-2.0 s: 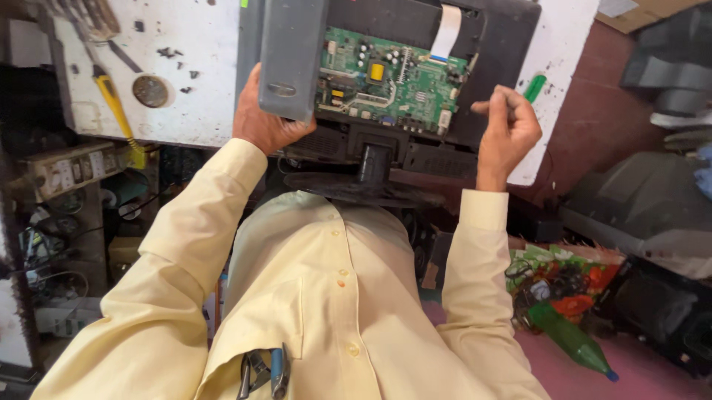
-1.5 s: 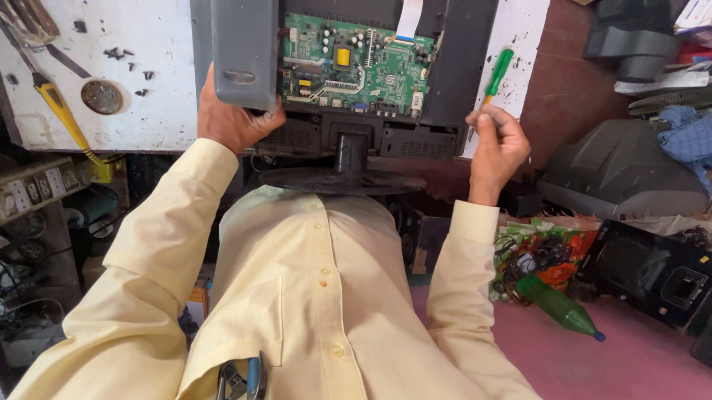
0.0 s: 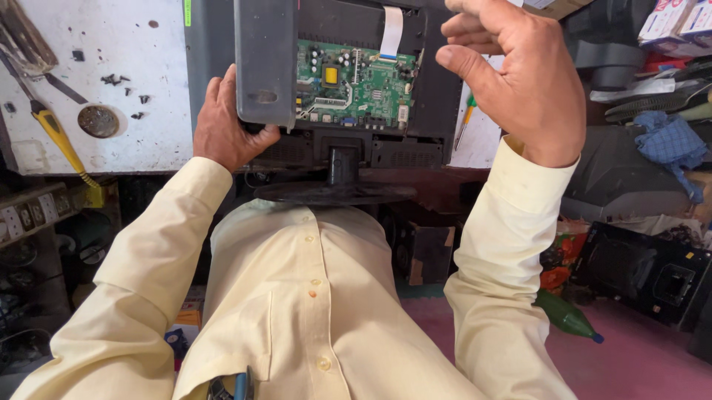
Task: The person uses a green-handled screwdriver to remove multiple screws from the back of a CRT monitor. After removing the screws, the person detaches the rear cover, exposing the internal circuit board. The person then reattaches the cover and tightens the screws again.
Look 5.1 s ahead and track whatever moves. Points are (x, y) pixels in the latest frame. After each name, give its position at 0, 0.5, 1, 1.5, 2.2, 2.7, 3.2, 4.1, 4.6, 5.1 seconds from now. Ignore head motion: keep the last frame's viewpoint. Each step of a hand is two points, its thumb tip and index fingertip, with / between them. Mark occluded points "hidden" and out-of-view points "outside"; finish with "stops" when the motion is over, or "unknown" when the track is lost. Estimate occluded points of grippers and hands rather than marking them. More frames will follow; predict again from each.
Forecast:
dark grey plastic rear cover: (266, 61) (262, 59) (271, 57) (306, 57) (309, 64) (307, 56) (272, 72) (229, 67) (194, 71) (215, 75)
green-handled screwdriver: (467, 113) (467, 113) (467, 113) (467, 113) (467, 113) (467, 113) (474, 105) (250, 65) (176, 70) (209, 53)
left hand: (275, 121)/(233, 63) (279, 123)/(247, 71) (278, 126)/(235, 65) (282, 133)/(232, 66) (252, 93)/(264, 88) (262, 83)/(265, 86) (259, 79)/(268, 87) (261, 105)/(260, 84) (272, 107)/(241, 84) (272, 107)/(241, 84)
right hand: (439, 52)/(454, 5) (464, 49)/outside (459, 49)/outside (368, 59)/outside (414, 90)/(411, 85) (411, 96)/(412, 96) (470, 118)/(487, 116) (268, 69)/(278, 46) (196, 63)/(208, 51) (214, 53)/(224, 50)

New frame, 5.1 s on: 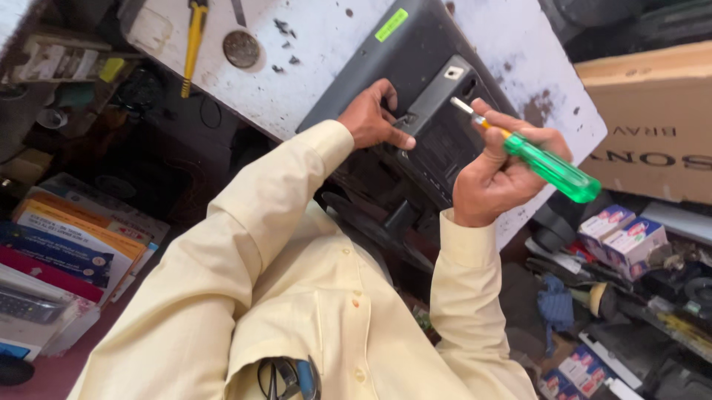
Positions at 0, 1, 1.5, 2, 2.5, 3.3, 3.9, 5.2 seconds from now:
dark grey plastic rear cover: (458, 133) (470, 148) (486, 166) (486, 166) (486, 166) (486, 166) (486, 166) (453, 113)
green-handled screwdriver: (525, 150) (504, 148) (374, 101) (387, 125) (400, 124) (387, 126) (380, 123) (458, 131)
left hand: (411, 147)/(392, 110) (431, 136)/(416, 96) (349, 22)/(359, 31) (284, 19)/(299, 45) (320, 46)/(332, 65) (318, 47)/(345, 60) (341, 34)/(354, 52) (421, 154)/(401, 133)
right hand: (478, 123)/(483, 125) (477, 149)/(487, 133) (374, 127)/(371, 134) (425, 156)/(435, 149) (439, 151)/(455, 147) (407, 145)/(411, 166) (393, 174)/(401, 137) (446, 126)/(485, 117)

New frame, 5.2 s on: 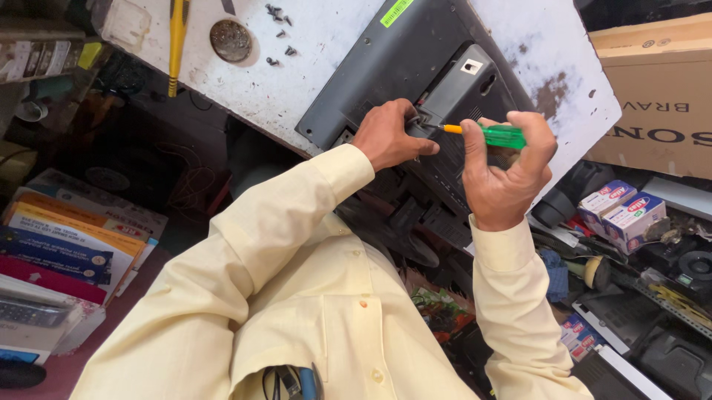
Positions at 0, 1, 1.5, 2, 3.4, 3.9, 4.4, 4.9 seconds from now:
dark grey plastic rear cover: (473, 111) (457, 132) (445, 80) (451, 88) (628, 202) outside hidden hidden
green-handled screwdriver: (478, 132) (472, 120) (455, 111) (487, 105) (549, 208) (519, 203) (365, 24) outside
left hand: (433, 151)/(411, 126) (427, 150)/(417, 115) (430, 139)/(421, 98) (423, 124)/(424, 92) (506, 164)/(511, 67) unknown
right hand: (465, 127)/(511, 120) (467, 124)/(482, 106) (473, 110)/(469, 97) (484, 109)/(494, 89) (567, 201)/(551, 189) (511, 199)/(509, 190) outside outside

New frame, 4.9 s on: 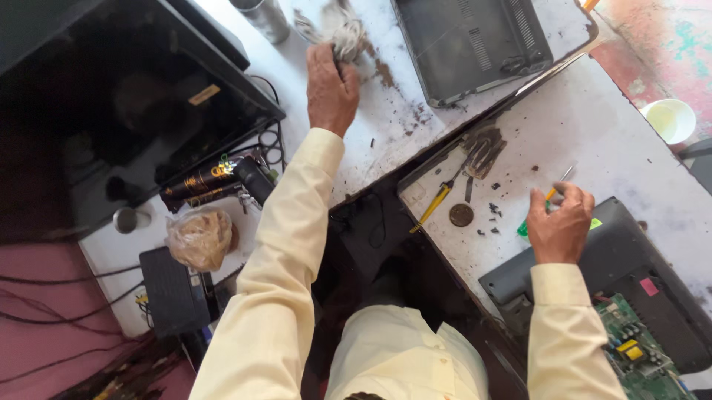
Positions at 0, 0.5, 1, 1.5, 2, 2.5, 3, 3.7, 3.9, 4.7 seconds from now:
green-handled screwdriver: (542, 207) (579, 248) stops
grey cloth rag: (339, 31) (551, 238) (650, 352) (561, 282) outside outside outside outside outside outside
left hand: (343, 62)/(335, 47) (637, 375)/(655, 345) outside/(636, 359) (555, 291)/(550, 254) (544, 360)/(553, 330) (471, 325)/(463, 306) (484, 350)/(472, 330) (382, 359)/(374, 368) (389, 344)/(379, 345) (403, 379)/(388, 389)
right hand: (533, 190)/(555, 185) (519, 233)/(518, 210) (651, 342)/(607, 307) outside/(580, 373) outside outside outside outside outside outside

